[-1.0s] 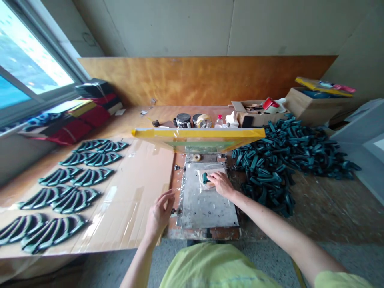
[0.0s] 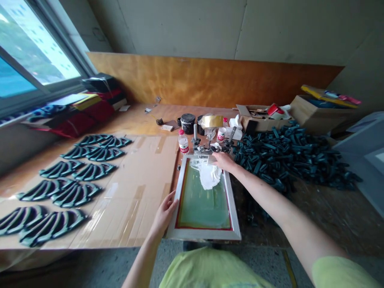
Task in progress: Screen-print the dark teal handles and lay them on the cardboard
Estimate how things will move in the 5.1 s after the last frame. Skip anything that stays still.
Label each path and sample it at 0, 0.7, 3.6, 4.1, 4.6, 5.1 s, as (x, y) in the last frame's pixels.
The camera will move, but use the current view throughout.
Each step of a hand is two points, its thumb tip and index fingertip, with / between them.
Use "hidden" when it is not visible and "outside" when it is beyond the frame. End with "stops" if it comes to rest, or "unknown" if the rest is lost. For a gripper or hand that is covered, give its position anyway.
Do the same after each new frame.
hinged screen-printing frame with green mesh: (205, 194) (205, 197) (206, 143) (204, 195) stops
small ink-covered squeegee: (211, 158) (206, 167) hidden (210, 154) (212, 178) (212, 183)
left hand: (178, 199)/(176, 192) (178, 200)/(178, 194) (167, 145)/(170, 149) (174, 194)/(175, 188) (178, 200)/(177, 193) (178, 199)/(176, 193)
right hand: (214, 164)/(213, 159) (211, 169)/(209, 168) (211, 185)/(208, 188) (229, 162)/(225, 157) (216, 178)/(212, 180) (216, 183)/(211, 183)

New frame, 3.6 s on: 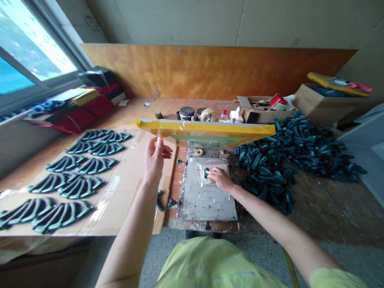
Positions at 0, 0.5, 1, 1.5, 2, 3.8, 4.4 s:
hinged screen-printing frame with green mesh: (204, 136) (203, 187) (203, 187) (202, 187) (204, 167) (203, 175) (203, 187)
small ink-covered squeegee: hidden (208, 147) (210, 170) (210, 175) (209, 141) (209, 141) (210, 169)
dark teal curved handle: (209, 173) hidden hidden hidden hidden (153, 202) (153, 202)
left hand: (162, 137)/(166, 142) (172, 186)/(173, 180) (177, 191)/(176, 185) (177, 190)/(175, 185) (156, 157)/(170, 159) (159, 163)/(170, 166) (177, 190)/(175, 184)
right hand: (210, 178)/(207, 180) (228, 154)/(224, 149) (215, 170)/(211, 172) (214, 175)/(209, 175) (228, 147)/(226, 143) unknown

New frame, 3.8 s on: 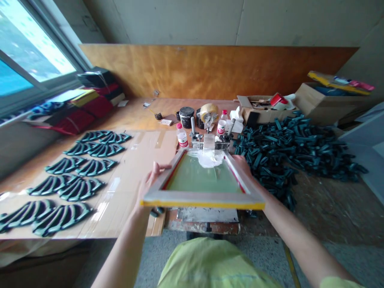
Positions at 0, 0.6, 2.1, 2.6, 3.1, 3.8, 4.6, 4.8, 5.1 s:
hinged screen-printing frame with green mesh: (203, 176) (204, 188) (202, 135) (202, 135) (202, 135) (204, 175) (204, 187) stops
small ink-covered squeegee: (209, 142) (210, 170) hidden hidden hidden (211, 142) (213, 167) (210, 174) (208, 152)
dark teal curved handle: hidden hidden (205, 172) (178, 190) (145, 212) hidden (142, 210) stops
dark teal curved handle: hidden hidden hidden (249, 203) (237, 172) hidden hidden hidden hidden
left hand: (158, 165)/(170, 167) (177, 192)/(175, 186) (189, 171)/(194, 175) unknown

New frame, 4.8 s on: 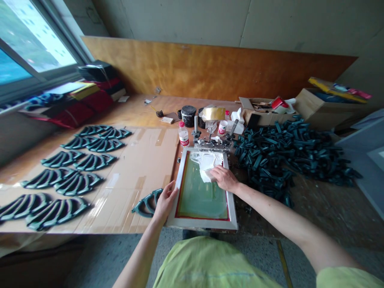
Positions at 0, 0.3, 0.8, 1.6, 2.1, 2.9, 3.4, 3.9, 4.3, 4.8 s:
hinged screen-printing frame with green mesh: (203, 187) (204, 187) (209, 135) (207, 134) (207, 134) (210, 134) (204, 186) (203, 187) (204, 187) (209, 158)
small ink-covered squeegee: (211, 173) (210, 151) hidden hidden hidden hidden (210, 150) (215, 171) (211, 167) (213, 138)
dark teal curved handle: hidden hidden (213, 173) (167, 197) (134, 215) stops
dark teal curved handle: hidden hidden hidden (266, 172) (220, 171) (212, 173) hidden hidden hidden (214, 174)
left hand: (178, 188)/(175, 182) (175, 184)/(173, 178) (164, 138)/(174, 138) unknown
right hand: (217, 174)/(212, 175) (212, 156)/(207, 145) (219, 173)/(219, 166) (264, 172)/(268, 168) (220, 172)/(218, 172) (219, 176)/(215, 171) (214, 155)/(212, 146) (218, 174)/(214, 176) (214, 170)/(208, 166) (231, 154)/(231, 153)

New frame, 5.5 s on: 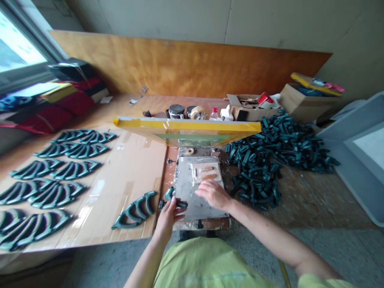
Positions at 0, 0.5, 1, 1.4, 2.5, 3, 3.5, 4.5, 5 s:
hinged screen-printing frame with green mesh: (192, 132) (192, 132) (192, 132) (192, 132) (192, 132) (192, 132) (192, 132) (194, 187) (194, 187)
small ink-covered squeegee: (201, 136) (201, 136) (201, 136) (201, 136) (201, 136) (201, 136) (201, 136) (201, 148) (205, 173)
dark teal curved handle: (149, 201) (149, 201) (149, 201) (148, 200) (140, 137) (135, 129) (137, 131) stops
dark teal curved handle: (140, 206) (140, 206) (140, 206) (138, 207) (133, 135) (129, 128) (131, 132) stops
dark teal curved handle: (132, 213) (132, 213) (132, 213) (131, 210) (131, 135) (124, 128) (126, 132) stops
dark teal curved handle: (122, 222) (122, 222) (122, 222) (121, 220) (121, 132) (116, 128) (120, 133) stops
dark teal curved handle: (174, 199) (115, 241) (114, 235) (114, 230) (119, 135) (112, 131) (114, 134) stops
dark teal curved handle: hidden hidden hidden (233, 164) hidden hidden (200, 170) hidden hidden
left hand: (175, 198)/(179, 202) (114, 236)/(124, 234) unknown
right hand: (203, 192)/(199, 192) (249, 161)/(242, 161) (251, 160)/(247, 160) (231, 169)/(232, 163) unknown

